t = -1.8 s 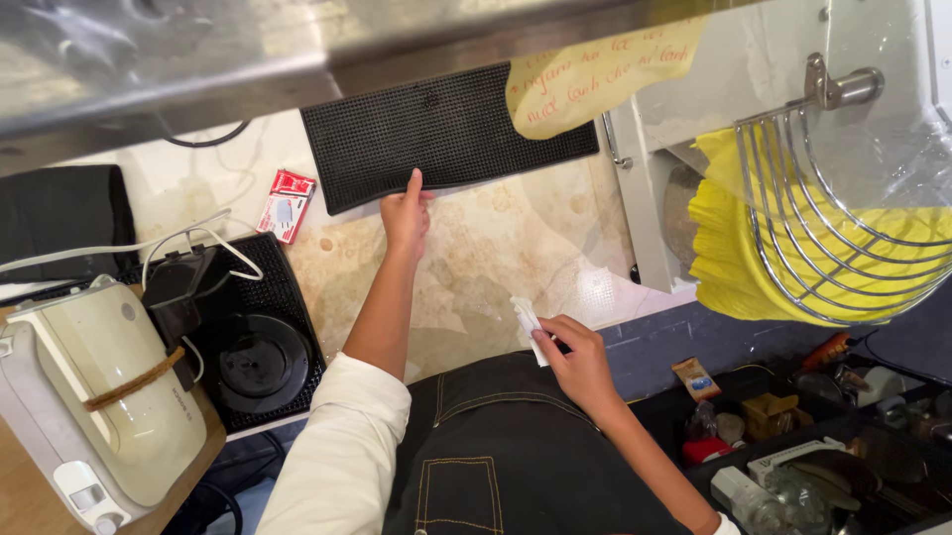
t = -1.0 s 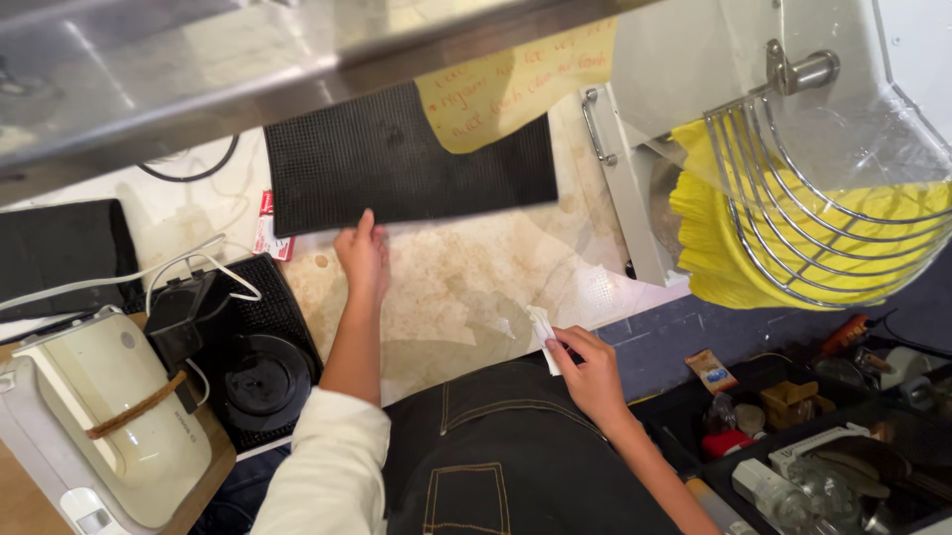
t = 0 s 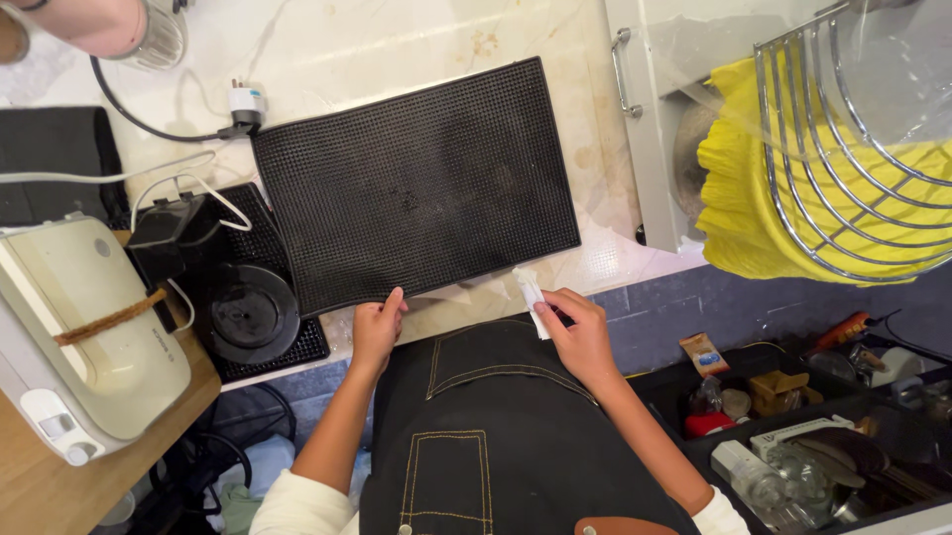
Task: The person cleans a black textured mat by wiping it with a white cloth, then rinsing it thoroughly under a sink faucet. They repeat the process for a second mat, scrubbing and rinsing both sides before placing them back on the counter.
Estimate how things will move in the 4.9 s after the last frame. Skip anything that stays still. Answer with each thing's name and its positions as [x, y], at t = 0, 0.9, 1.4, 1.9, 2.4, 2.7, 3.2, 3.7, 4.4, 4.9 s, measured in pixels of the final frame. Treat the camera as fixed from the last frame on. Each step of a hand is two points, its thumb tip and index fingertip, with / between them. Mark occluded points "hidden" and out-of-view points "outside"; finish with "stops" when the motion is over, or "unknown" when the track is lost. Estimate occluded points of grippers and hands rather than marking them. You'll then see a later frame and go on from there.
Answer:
black textured rubber mat: [419, 184] [400, 201] stops
small white wiping cloth: [533, 300] [522, 113] [540, 94] [531, 122] [492, 92] [545, 105] [432, 97] [477, 18] [552, 49] [515, 147]
left hand: [399, 292]/[403, 313] [381, 346]/[390, 361] [389, 354]/[391, 357] [388, 349]/[388, 349] [388, 359]/[390, 351] [384, 353]/[386, 344] [389, 357]/[390, 348] stops
right hand: [538, 306]/[539, 297] [538, 132]/[531, 115] [554, 93]/[551, 88] [538, 135]/[535, 121] [501, 92]/[491, 86] [543, 86]/[541, 74] [449, 104]/[436, 91] [487, 24]/[482, 19] [557, 40]/[540, 39] [525, 137]/[503, 148]

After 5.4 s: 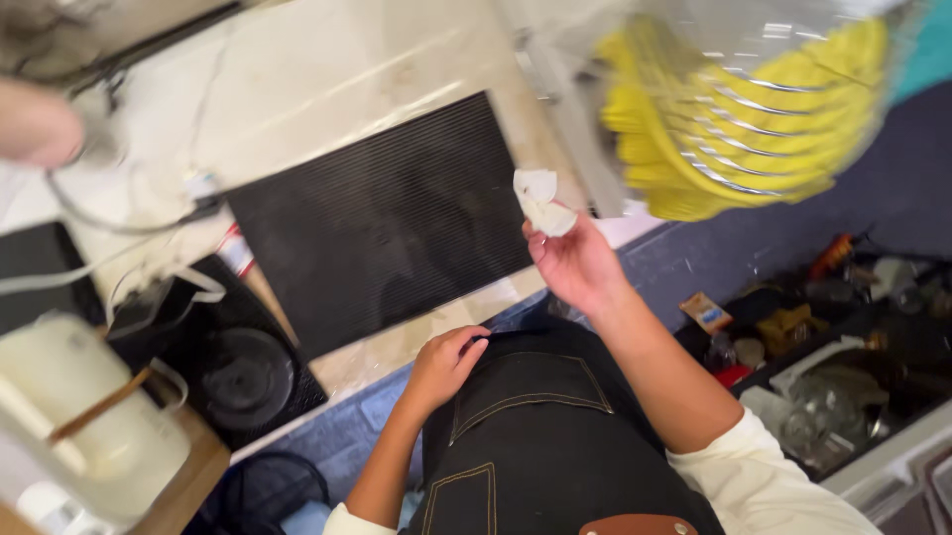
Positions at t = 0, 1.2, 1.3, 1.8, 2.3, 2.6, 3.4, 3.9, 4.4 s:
small white wiping cloth: [541, 202] outside outside outside outside outside outside [832, 235] hidden
dark cabinet door: hidden hidden hidden hidden hidden hidden [848, 238] [763, 257] [777, 191]
left hand: [483, 344]/[484, 334] [858, 471]/[864, 472] [890, 480]/[890, 479] [939, 442]/[922, 448] outside outside [845, 301]/[859, 256] [786, 303]/[791, 261] [819, 303]/[822, 266]
right hand: [562, 206]/[538, 200] outside outside outside outside outside outside [847, 250]/[838, 243] [805, 215]/[786, 203]

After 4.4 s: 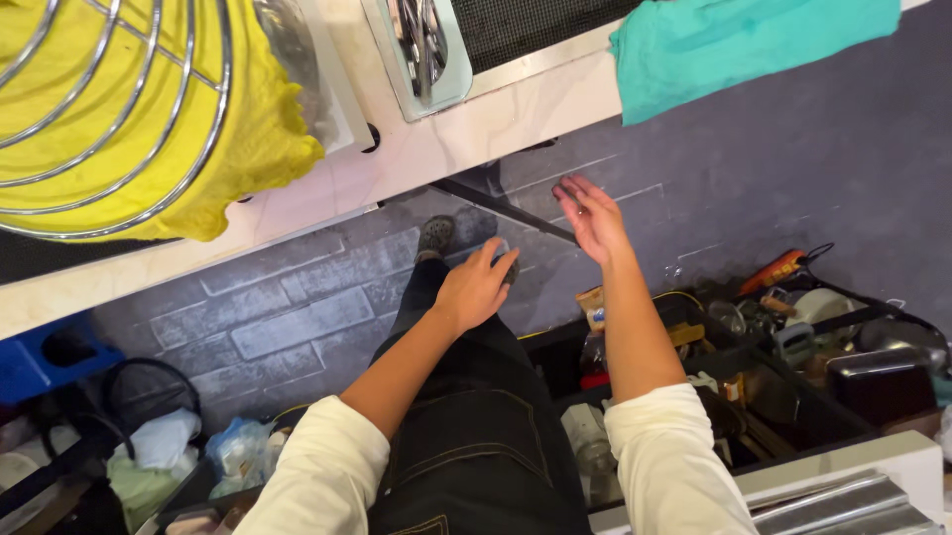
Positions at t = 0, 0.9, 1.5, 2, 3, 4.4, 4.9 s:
dark cabinet door: [500, 207] [500, 207] [500, 207] [500, 207] [500, 207] [500, 207] [484, 223]
left hand: [505, 286]/[515, 248] [517, 314]/[513, 292] [514, 315]/[513, 299] [513, 324]/[510, 309] [508, 335]/[508, 317] [539, 212]/[543, 177] [527, 197]/[522, 191]
right hand: [581, 190]/[573, 173] [538, 129]/[535, 113] [537, 124]/[533, 100] [546, 110]/[545, 92] [540, 77]/[555, 55] [538, 120]/[548, 97] [552, 174]/[565, 138]

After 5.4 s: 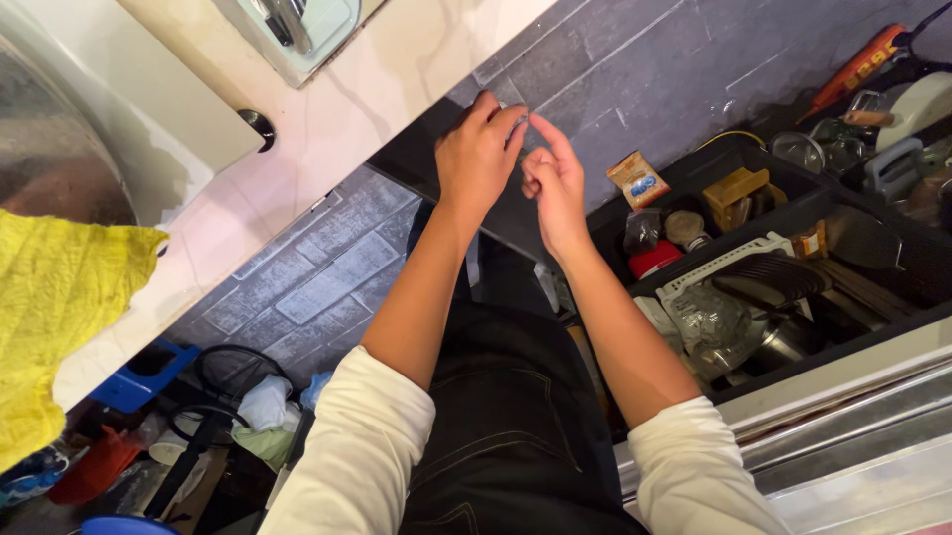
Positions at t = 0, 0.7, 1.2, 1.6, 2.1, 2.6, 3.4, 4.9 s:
left hand: [525, 123]/[521, 112] [496, 75]/[494, 78] [472, 15]/[472, 26] [494, 42]/[489, 56] [439, 317]/[428, 290] [378, 405]/[364, 378] [207, 448]/[210, 430] [526, 457]/[572, 465]
right hand: [532, 165]/[530, 118] [543, 162]/[550, 113] [548, 190]/[552, 153] [541, 179]/[541, 161] [450, 246]/[450, 247] [433, 326]/[421, 314] [310, 368]/[303, 352] outside

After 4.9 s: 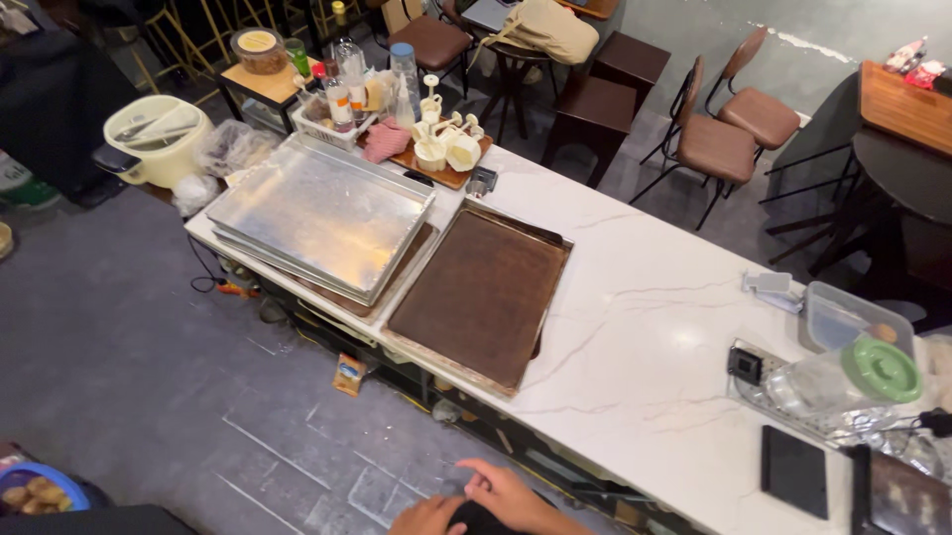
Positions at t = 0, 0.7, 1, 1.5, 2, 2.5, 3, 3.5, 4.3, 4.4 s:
left hand: [466, 529]/[464, 492] [456, 502]/[452, 476] [448, 508]/[443, 486] [446, 494]/[440, 471] [412, 476]/[397, 465] outside outside outside outside outside
right hand: [466, 490]/[454, 465] [459, 456]/[444, 449] [448, 475]/[429, 465] [428, 461]/[410, 458] [417, 476]/[399, 472] outside unknown

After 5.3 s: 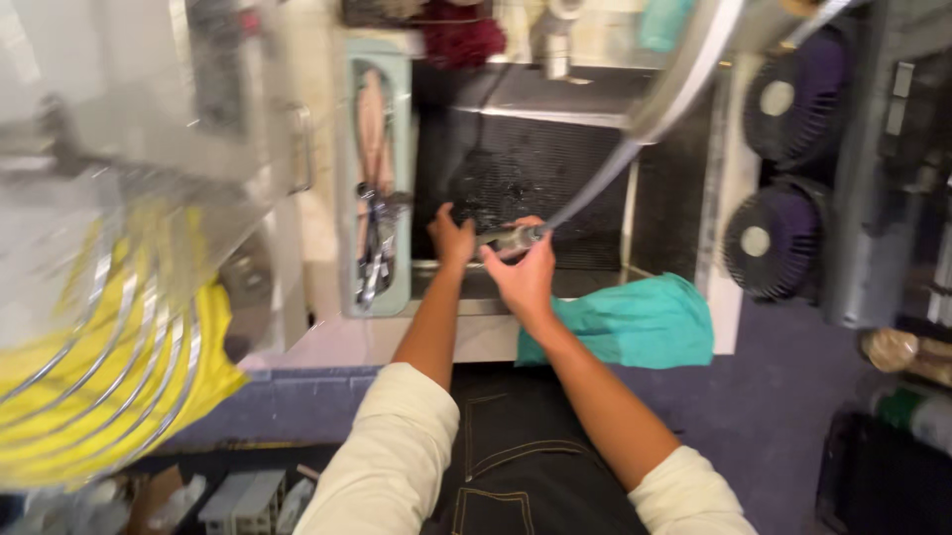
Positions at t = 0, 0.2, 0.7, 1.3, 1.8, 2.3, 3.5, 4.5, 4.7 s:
steel pull-out faucet spray head: [510, 242] [506, 230] [504, 207] [533, 187] [525, 155] [509, 163] [511, 193] hidden hidden
black textured rubber mat: [521, 189] [521, 189] [525, 178] [538, 190] [534, 188] [530, 185] [492, 166] hidden hidden
left hand: [469, 218]/[444, 200] [450, 210]/[414, 194] [442, 213]/[416, 212] [451, 219]/[436, 215] [449, 215]/[432, 203] [455, 215]/[447, 215] [475, 219]/[483, 190] [500, 313]/[492, 298] [494, 312]/[487, 302]
right hand: [484, 249]/[516, 224] [490, 237]/[519, 215] [495, 218]/[531, 176] [523, 195]/[545, 172] [507, 161]/[532, 141] [489, 178]/[514, 156] [502, 201]/[526, 183] [481, 329]/[494, 299] [458, 335]/[469, 301]

